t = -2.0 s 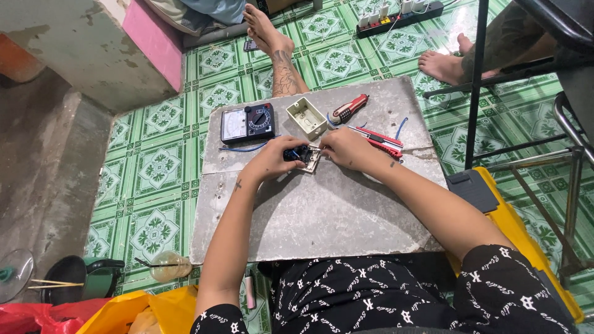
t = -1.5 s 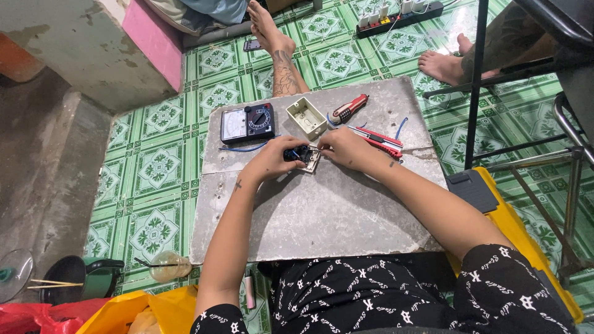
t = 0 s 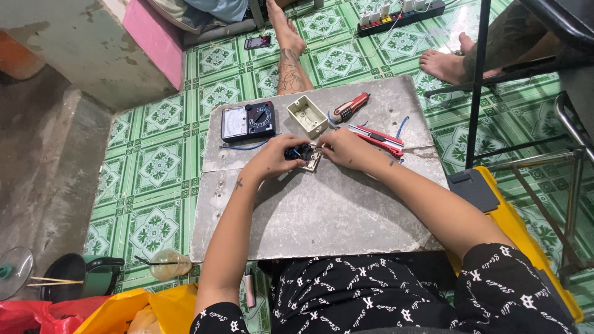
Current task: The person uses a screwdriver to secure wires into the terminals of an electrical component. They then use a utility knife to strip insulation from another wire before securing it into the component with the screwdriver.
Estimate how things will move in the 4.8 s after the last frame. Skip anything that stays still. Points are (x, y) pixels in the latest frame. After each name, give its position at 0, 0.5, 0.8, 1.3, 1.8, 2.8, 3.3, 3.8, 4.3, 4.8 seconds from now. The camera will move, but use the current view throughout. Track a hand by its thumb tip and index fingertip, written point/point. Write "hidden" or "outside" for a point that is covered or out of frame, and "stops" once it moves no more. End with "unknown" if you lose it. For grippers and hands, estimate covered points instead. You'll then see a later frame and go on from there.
right hand: (322, 151)/(318, 148) (323, 150)/(318, 148) (322, 150)/(317, 148) (321, 151)/(317, 148) (320, 150)/(317, 148) (320, 150)/(319, 149) (321, 147)/(319, 143) (327, 142)/(326, 136) stops

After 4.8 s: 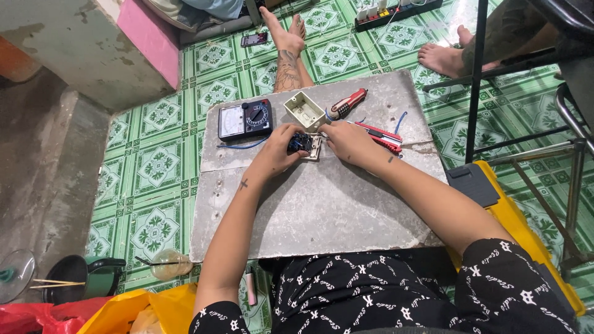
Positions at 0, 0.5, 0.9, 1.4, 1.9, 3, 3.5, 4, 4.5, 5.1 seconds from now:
small thin screwdriver: (322, 135) (322, 136) (322, 135) hidden hidden hidden hidden (326, 142) (328, 148) (326, 151)
left hand: (307, 155)/(304, 134) (301, 149)/(301, 145) (300, 145)/(300, 142) (299, 144)/(300, 140) (302, 145)/(301, 139) (303, 150)/(305, 144) (304, 152)/(306, 147) (303, 154)/(305, 149) (296, 153)/(299, 151) (297, 153)/(297, 151)
right hand: (330, 142)/(323, 132) (331, 141)/(324, 131) (326, 144)/(320, 132) (314, 154)/(312, 137) (315, 154)/(312, 137) (316, 156)/(312, 140) (324, 156)/(315, 143) (337, 146)/(338, 143) (339, 153)/(338, 147) (338, 155)/(333, 147)

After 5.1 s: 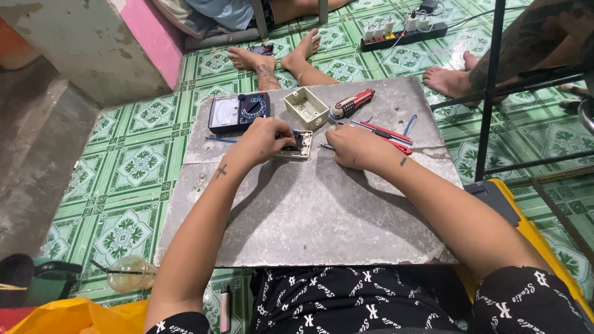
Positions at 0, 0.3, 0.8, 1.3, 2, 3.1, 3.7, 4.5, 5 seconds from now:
small thin screwdriver: (329, 147) (325, 149) (315, 149) (313, 150) stops
right hand: (341, 152)/(336, 144) (337, 158)/(333, 148) (325, 154)/(319, 147) (322, 154)/(319, 152) (322, 153)/(319, 151) (317, 150)/(310, 144) (320, 151)/(314, 143) (321, 150)/(316, 144) (318, 150)/(317, 147)

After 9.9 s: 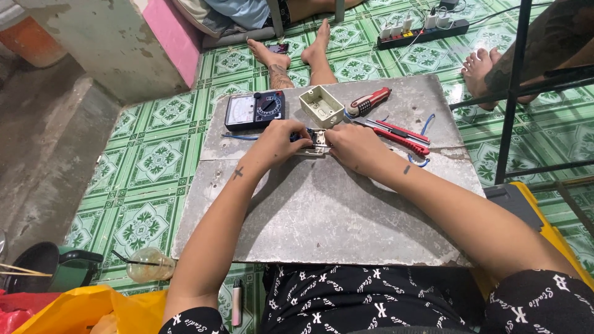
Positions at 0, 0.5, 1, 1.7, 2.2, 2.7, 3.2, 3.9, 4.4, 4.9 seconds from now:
right hand: (334, 149)/(333, 143) (333, 151)/(332, 144) (331, 149)/(332, 144) (331, 148)/(332, 139) (329, 148)/(333, 142) (328, 148)/(332, 142) (329, 149)/(332, 146) (328, 148)/(329, 148) (325, 149)/(327, 148) (323, 148)/(323, 151)

